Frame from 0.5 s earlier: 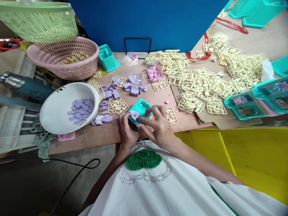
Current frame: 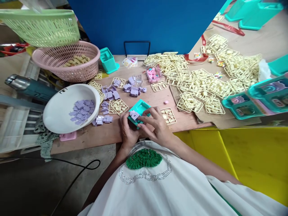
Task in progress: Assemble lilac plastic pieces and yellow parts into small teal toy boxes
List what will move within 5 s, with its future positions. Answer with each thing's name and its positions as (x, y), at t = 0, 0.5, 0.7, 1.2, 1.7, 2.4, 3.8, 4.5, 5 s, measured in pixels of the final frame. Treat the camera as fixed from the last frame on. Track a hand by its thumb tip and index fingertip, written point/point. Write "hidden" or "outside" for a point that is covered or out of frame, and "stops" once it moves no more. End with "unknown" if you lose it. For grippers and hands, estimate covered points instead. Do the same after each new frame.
teal toy box: (140, 113) (140, 114) (142, 115) (143, 121) (145, 123) (143, 123) (145, 120) (147, 121) (148, 123)
lilac plastic piece: (134, 115) (134, 114) (136, 115) (138, 126) (140, 127) (141, 131) (148, 130) (149, 129) (148, 132)
right hand: (139, 124)/(135, 119) (141, 110)/(142, 98) (138, 114)/(141, 99) (140, 127)/(142, 106) (141, 129)/(144, 107) (143, 128)/(141, 129) (144, 129)/(148, 134) (147, 130)/(145, 130) (148, 128)/(149, 111)

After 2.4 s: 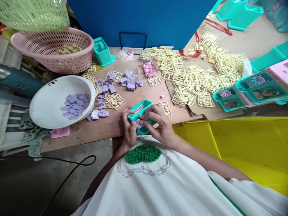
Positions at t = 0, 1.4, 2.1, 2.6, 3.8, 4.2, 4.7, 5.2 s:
teal toy box: (141, 115) (144, 113) (145, 113) (146, 115) (143, 111) (143, 113) (147, 112) (148, 116)
lilac plastic piece: (140, 123) (146, 122) (148, 121) (146, 124) (148, 119) (149, 121) (152, 120) (146, 122)
left hand: (134, 120)/(134, 113) (138, 117)/(139, 122) (141, 118)/(140, 122) (140, 119)/(140, 121) (142, 120)/(141, 120) (141, 116)/(139, 124) (142, 112)/(141, 122) (133, 111)/(135, 122)
right hand: (142, 120)/(140, 121) (143, 121)/(146, 126) (145, 122)/(144, 122) (147, 120)/(146, 105) (144, 123)/(146, 115) (144, 123)/(146, 120) (147, 121)/(150, 122) (143, 130)/(143, 118)

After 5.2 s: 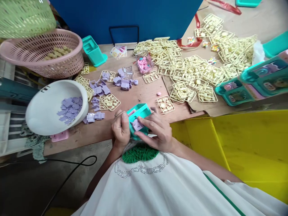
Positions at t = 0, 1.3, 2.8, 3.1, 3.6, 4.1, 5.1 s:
teal toy box: (139, 118) (143, 121) (136, 120) (138, 119) (135, 112) (131, 113) (138, 114)
lilac plastic piece: (137, 125) (137, 129) (130, 124) (133, 122) (129, 111) (125, 109) (133, 114)
left hand: (123, 114)/(128, 124) (126, 117)/(129, 126) (129, 124)/(127, 116) (127, 120)/(128, 114) (123, 110)/(125, 105) (124, 111)/(123, 102) (141, 124)/(126, 108)
right hand: (135, 133)/(133, 121) (137, 130)/(145, 100) (132, 126)/(140, 101) (135, 120)/(140, 100) (137, 117)/(142, 97) (135, 119)/(129, 112) (153, 92)/(153, 98)

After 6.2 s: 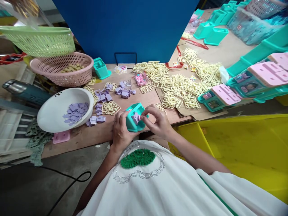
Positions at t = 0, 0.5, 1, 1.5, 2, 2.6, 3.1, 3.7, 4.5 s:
lilac plastic piece: (136, 118) (136, 118) (135, 118) (137, 120) (138, 120) (137, 119) (136, 118) (137, 118) (131, 113)
small pink knob: (140, 118) (138, 117) (138, 117) (139, 119) (140, 118) (138, 117) (139, 117) (139, 117) (136, 112)
left hand: (141, 126)/(130, 112) (141, 125)/(129, 111) (141, 125)/(129, 111) (143, 125)/(131, 112) (143, 126)/(131, 112) (141, 125)/(131, 111) (138, 128)/(129, 111) (139, 127)/(131, 111) (136, 124)/(126, 107)
right hand: (140, 117)/(143, 120) (140, 116)/(142, 120) (140, 116)/(142, 120) (140, 117)/(141, 122) (142, 117)/(142, 122) (140, 117)/(142, 121) (140, 116)/(143, 120) (142, 117)/(142, 122) (138, 112)/(140, 115)

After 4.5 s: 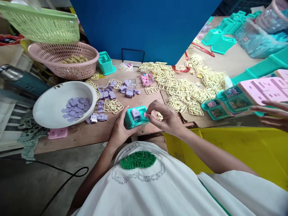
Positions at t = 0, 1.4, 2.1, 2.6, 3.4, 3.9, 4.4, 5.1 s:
teal toy box: (137, 117) (136, 117) (133, 119) (135, 119) (135, 119) (132, 119) (128, 123) (132, 123)
lilac plastic piece: (135, 113) (131, 113) (134, 118) (136, 119) (136, 120) (136, 120) (130, 126) (134, 128)
small pink knob: (145, 115) (135, 117) (138, 117) (140, 118) (140, 119) (140, 120) (136, 127) (138, 128)
left hand: (140, 126)/(130, 107) (139, 124)/(129, 111) (139, 126)/(134, 113) (141, 126)/(135, 113) (139, 126)/(136, 114) (134, 122)/(122, 107) (130, 124)/(122, 124) (133, 124)/(125, 130)
right hand: (146, 115)/(148, 118) (136, 116)/(136, 120) (139, 116)/(141, 120) (142, 117)/(143, 122) (141, 117)/(143, 123) (141, 120)/(143, 124) (137, 127)/(140, 132) (140, 129)/(141, 135)

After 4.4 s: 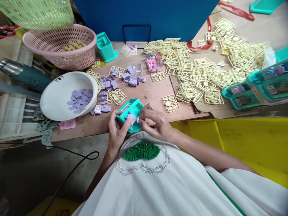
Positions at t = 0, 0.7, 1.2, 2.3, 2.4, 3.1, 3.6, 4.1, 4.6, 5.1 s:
lilac plastic piece: (132, 119) (136, 120) (138, 120) (136, 120) (135, 120) (139, 119) stops
small pink knob: (138, 120) (140, 121) (143, 121) (140, 121) (140, 121) (143, 118) (142, 119) stops
left hand: (132, 117)/(124, 117) (135, 116)/(128, 123) (138, 116)/(130, 123) (129, 114)/(126, 121) (129, 114)/(126, 121) (140, 125)/(133, 105) (140, 122)/(128, 128) (137, 118)/(122, 127) (136, 116)/(125, 127) (136, 116)/(126, 126)
right hand: (139, 120)/(142, 126) (142, 123)/(144, 128) (145, 121)/(147, 129) (142, 121)/(144, 127) (142, 121)/(143, 127) (145, 117)/(147, 123) (145, 120)/(149, 127) (144, 119)/(147, 125) (142, 115)/(145, 122) (141, 118)/(144, 126)

